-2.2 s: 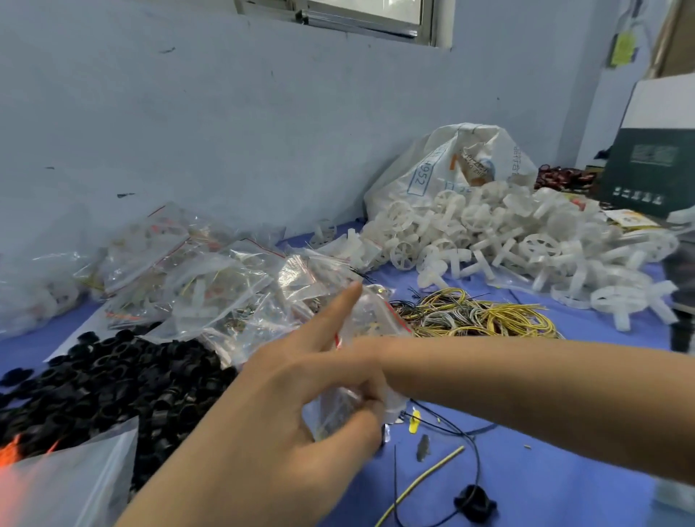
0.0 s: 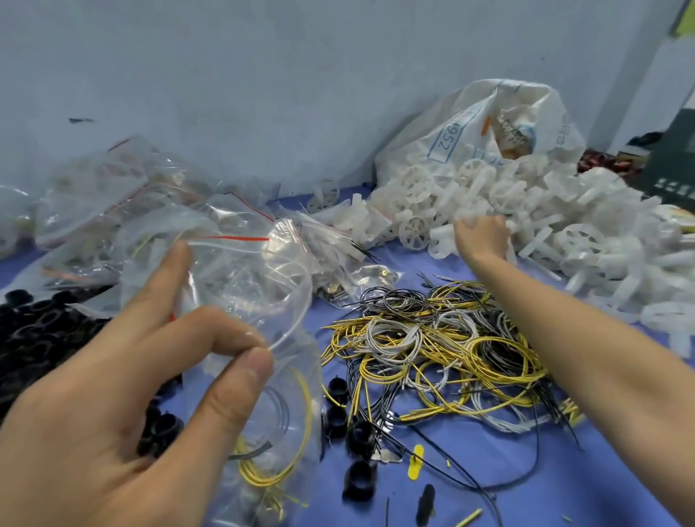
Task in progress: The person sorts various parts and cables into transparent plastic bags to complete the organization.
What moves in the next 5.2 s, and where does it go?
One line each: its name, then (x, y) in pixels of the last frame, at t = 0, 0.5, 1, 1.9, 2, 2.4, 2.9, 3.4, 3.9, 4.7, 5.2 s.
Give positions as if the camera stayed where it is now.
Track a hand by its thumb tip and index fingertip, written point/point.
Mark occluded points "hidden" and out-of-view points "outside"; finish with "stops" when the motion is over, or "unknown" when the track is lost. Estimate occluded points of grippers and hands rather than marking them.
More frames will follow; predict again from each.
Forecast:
clear zip bag with red stripe: hidden hidden outside (106, 519) (118, 509) outside (130, 497) (181, 432) outside (220, 523) outside
white plastic spoked wheel: hidden hidden (150, 358) (142, 510) outside outside outside outside outside outside outside
white plastic spoked wheel: hidden hidden (278, 209) (255, 283) (287, 240) (188, 283) (179, 401) (185, 461) outside (270, 494) (271, 502)

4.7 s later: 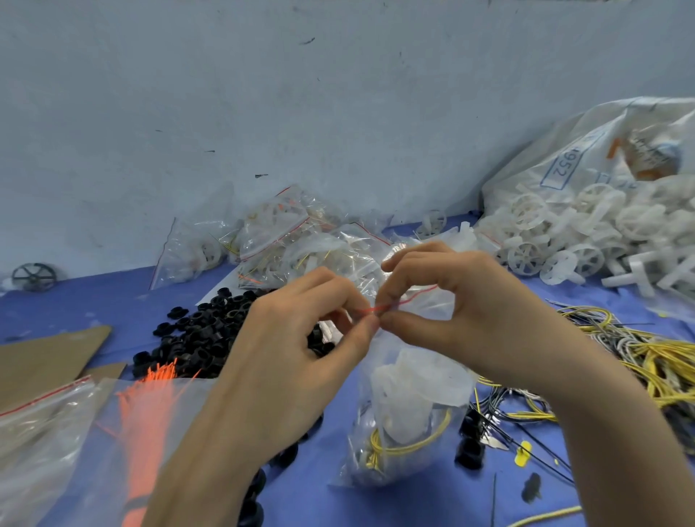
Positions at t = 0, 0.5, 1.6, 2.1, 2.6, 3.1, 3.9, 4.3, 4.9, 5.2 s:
clear zip bag with red stripe: (407, 386) (404, 388) (403, 392) (403, 389) (389, 388) (389, 387) (377, 389) (378, 391) (393, 410) (392, 409)
white plastic spoked wheel: (397, 404) (397, 406) (395, 413) (392, 413) (383, 423) (381, 425) (378, 433) (380, 437) (382, 443) (380, 443)
white plastic spoked wheel: (432, 377) (434, 380) (428, 385) (425, 386) (415, 396) (413, 396) (405, 405) (406, 411) (416, 421) (415, 420)
coiled yellow and grey wires: (402, 442) (401, 446) (394, 452) (392, 455) (384, 457) (383, 457) (373, 462) (373, 465) (381, 473) (380, 473)
left hand: (383, 317)/(376, 330) (375, 326)/(370, 340) (387, 328)/(377, 339) (373, 325)/(362, 343) (353, 316)/(345, 333) (345, 312)/(336, 329) (314, 310)/(305, 326) (329, 316)/(318, 318) (379, 330)/(373, 340) (392, 335)/(380, 345)
right hand: (375, 326)/(369, 319) (383, 333)/(380, 327) (389, 332)/(391, 334) (396, 324)/(402, 322) (401, 316)/(415, 314) (422, 314)/(432, 305) (441, 300)/(501, 308) (452, 296)/(460, 315) (405, 334)/(407, 336) (393, 326)/(398, 331)

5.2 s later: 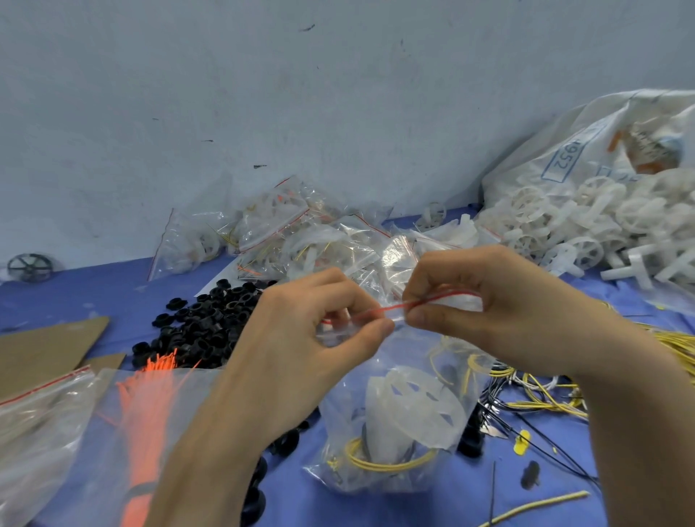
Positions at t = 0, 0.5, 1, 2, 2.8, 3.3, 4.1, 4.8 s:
clear zip bag with red stripe: (396, 397) (395, 397) (393, 397) (387, 377) (343, 229) (363, 202) (410, 262) (410, 262)
clear zip bag with white seal: (157, 424) (157, 424) (157, 424) (157, 424) (212, 441) (214, 373) (251, 382) (315, 408)
black plastic cap: hidden hidden hidden hidden hidden hidden (322, 396) (337, 407)
left hand: (397, 322)/(384, 333) (388, 319)/(367, 338) (394, 322)/(387, 337) (316, 299)/(274, 328) (229, 419)/(249, 356) (225, 308)/(226, 290) (267, 316)/(287, 304) (290, 366)/(337, 299)
right hand: (397, 315)/(402, 319) (423, 317)/(439, 325) (391, 320)/(388, 324) (451, 333)/(436, 312) (422, 229)/(404, 247) (349, 305)/(338, 324) (315, 406)/(321, 388) (327, 347)/(327, 328)

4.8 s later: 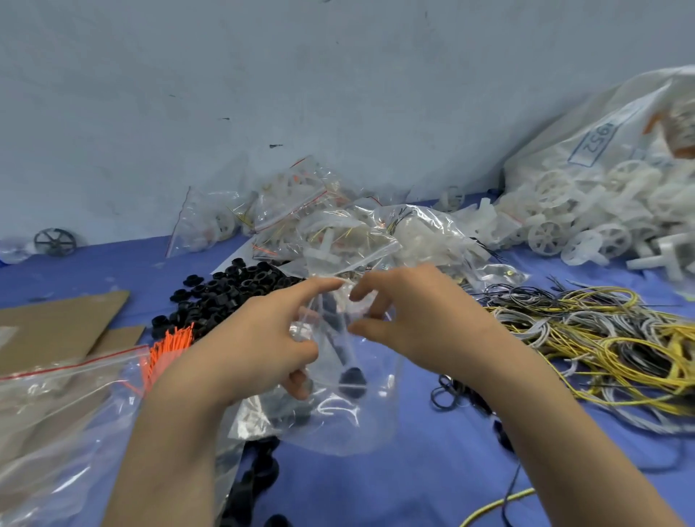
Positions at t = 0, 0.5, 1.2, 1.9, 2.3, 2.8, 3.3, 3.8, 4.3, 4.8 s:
clear zip bag with white seal: (331, 380) (308, 354) (302, 365) (383, 378) (374, 386) (361, 369) (378, 331) (406, 339) (415, 292) (357, 282)
black plastic cap: (352, 381) (337, 356) (325, 376) (407, 360) (395, 370) (389, 379) (376, 332) hidden hidden hidden
small bag of metal hardware: hidden (447, 277) (420, 242) (397, 225) (366, 259) (421, 206) (348, 216) (370, 273) (406, 314) (360, 324)
left hand: (305, 340)/(354, 274) (265, 317)/(298, 257) (291, 297)/(313, 270) (408, 284)/(385, 307) (390, 259)/(374, 311) (333, 299)/(384, 272) (347, 286)/(365, 247) (368, 316)/(384, 322) (366, 292)/(399, 214) (313, 274)/(319, 191)
right hand: (344, 322)/(343, 304) (440, 290)/(423, 289) (447, 212)/(430, 210) (457, 171)/(441, 147) (370, 287)/(357, 225) (437, 214)/(438, 207) (355, 230)/(363, 216) (407, 288)/(393, 290) (408, 280)/(385, 259) (524, 343)/(506, 334)

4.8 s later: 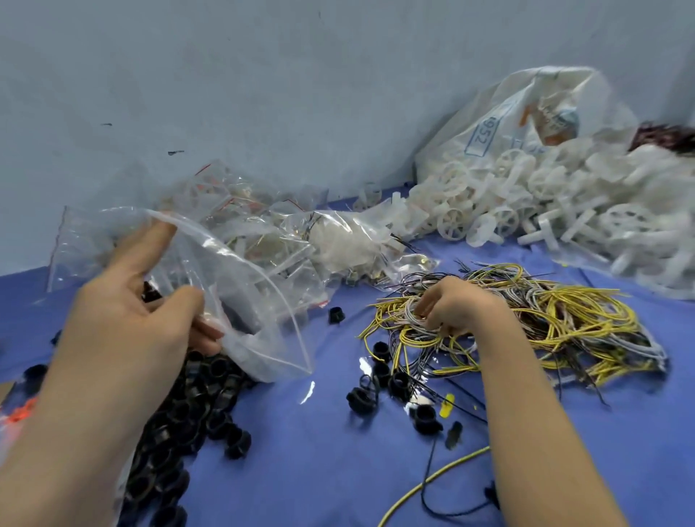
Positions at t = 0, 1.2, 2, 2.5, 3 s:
clear zip bag with white seal: (239, 299) (238, 306) (243, 305) (247, 314) (248, 313)
bundle of yellow, black and white wires: hidden hidden (436, 250) (439, 294) (443, 281)
left hand: (187, 297)/(183, 203) (202, 295)/(185, 215) (199, 303)/(192, 203) (200, 309)/(201, 203) (203, 309)/(203, 204)
right hand: (434, 327)/(419, 321) (455, 214)/(441, 204) (442, 240)/(445, 240) (431, 275)/(434, 287) (430, 267)/(428, 274)

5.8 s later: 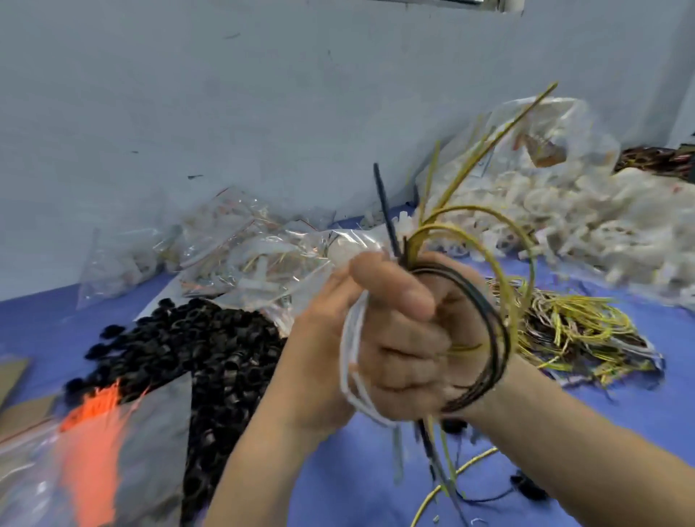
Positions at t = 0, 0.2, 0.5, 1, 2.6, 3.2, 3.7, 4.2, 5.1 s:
clear zip bag with white seal: hidden hidden (363, 362) (405, 313) hidden hidden (387, 314) (370, 313) (382, 327)
bundle of yellow, black and white wires: hidden (397, 322) (384, 326) hidden hidden hidden (391, 333) (377, 332) (386, 345)
bunch of white plastic wheels: hidden hidden hidden hidden (618, 239) (574, 205) (428, 212) (452, 253) (454, 224)

